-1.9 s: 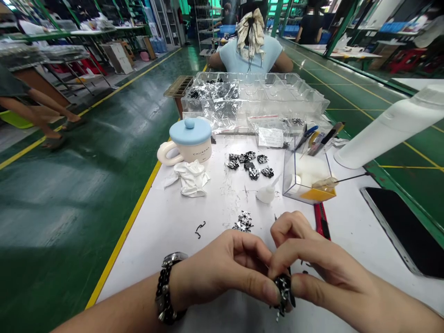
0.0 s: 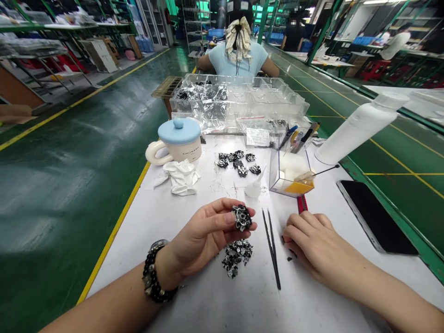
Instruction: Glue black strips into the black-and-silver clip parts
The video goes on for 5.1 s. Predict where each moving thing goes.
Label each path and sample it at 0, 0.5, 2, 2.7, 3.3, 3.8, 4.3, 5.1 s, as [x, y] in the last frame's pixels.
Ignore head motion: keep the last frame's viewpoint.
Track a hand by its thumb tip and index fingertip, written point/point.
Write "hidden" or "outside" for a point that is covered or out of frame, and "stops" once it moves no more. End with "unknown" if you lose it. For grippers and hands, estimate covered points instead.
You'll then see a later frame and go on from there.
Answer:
black-and-silver clip part: [241, 217] [247, 218] [251, 224] [251, 225] [259, 231] [258, 245] [255, 248] [253, 246]
small black strip: hidden [277, 237] [258, 224] [257, 229] hidden hidden hidden hidden
left hand: [241, 217]/[243, 207] [246, 220]/[245, 210] [251, 223]/[249, 217] [249, 223]/[249, 218] [251, 230]/[257, 215] [245, 248]/[266, 238] [249, 254]/[259, 248] [259, 258]/[247, 244]
right hand: [292, 240]/[294, 250] [293, 239]/[286, 244] [274, 237]/[276, 237] [273, 237]/[275, 237] [265, 236]/[260, 224] [262, 245]/[257, 241] [259, 255]/[258, 241] [255, 236]/[260, 240]

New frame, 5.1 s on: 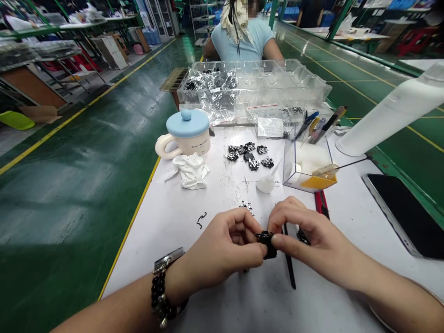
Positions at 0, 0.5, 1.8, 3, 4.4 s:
small white glue bottle: [266, 184] [266, 185] [355, 232] [366, 237] [267, 184]
left hand: [274, 257]/[261, 241] [267, 246]/[257, 234] [265, 245]/[258, 234] stops
right hand: [270, 233]/[274, 237] [263, 187]/[270, 184] [336, 230]/[346, 233] [369, 222]/[363, 224] unknown

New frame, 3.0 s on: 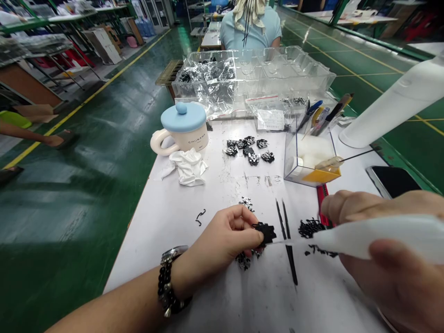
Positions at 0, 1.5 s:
small white glue bottle: [382, 239] [267, 179]

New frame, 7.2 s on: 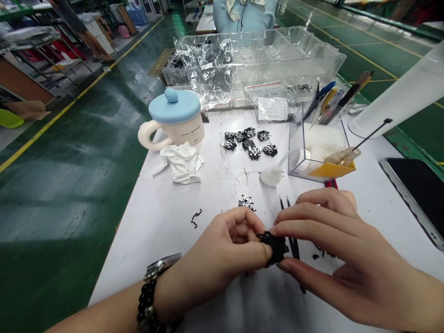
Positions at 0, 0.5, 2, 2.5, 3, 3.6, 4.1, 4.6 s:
black-and-silver clip part: [274, 248] [275, 248] [281, 262] [295, 278] [300, 270] [292, 242] hidden hidden
black-and-silver clip part: [230, 144] [230, 144] [230, 144] [230, 144] [230, 144] [230, 144] [230, 144] [236, 137]
left hand: [276, 253]/[263, 238] [277, 251]/[264, 237] [274, 275]/[283, 265] [281, 284]/[298, 273] [294, 307]/[302, 255] [287, 298]/[290, 233] [258, 237]/[265, 218] [235, 153]/[241, 147]
right hand: [287, 256]/[276, 235] [287, 256]/[278, 237] [325, 285]/[287, 271] unknown

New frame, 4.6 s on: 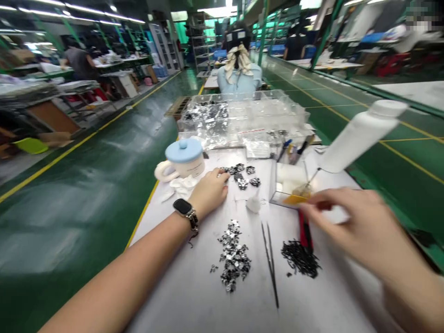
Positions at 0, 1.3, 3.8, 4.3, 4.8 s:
black-and-silver clip part: [228, 173] [218, 188] [245, 252] stops
small white glue bottle: [254, 203] [254, 203] hidden hidden [293, 211]
left hand: [225, 186]/[231, 181] [222, 193]/[221, 188] [255, 268]/[249, 245] [255, 267]/[249, 245] [253, 264]/[246, 242]

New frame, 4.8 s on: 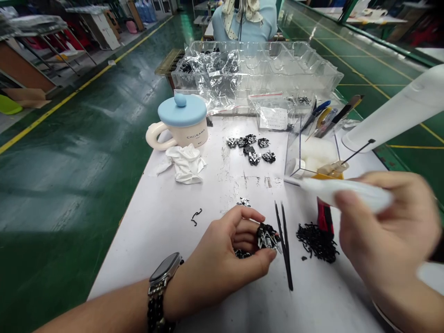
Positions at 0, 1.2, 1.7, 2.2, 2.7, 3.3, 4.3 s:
black-and-silver clip part: [268, 237] [238, 203] [266, 245] [261, 240] [268, 243] [270, 244] [273, 247]
small white glue bottle: [347, 193] [270, 181] stops
small silver-and-black ornament piece: hidden hidden [282, 221] [287, 226] [294, 233] [280, 245] [280, 243]
left hand: [278, 253]/[265, 225] [250, 214]/[239, 194] [274, 274]/[267, 230] [272, 266]/[261, 226] [275, 270]/[272, 228] [281, 271]/[270, 227] [278, 268]/[273, 232]
right hand: [320, 190]/[341, 194] [269, 249]/[260, 256] [288, 221]/[287, 224] [299, 235]/[278, 229] [292, 238]/[290, 231] [281, 245]/[277, 239] [290, 246]/[286, 250]

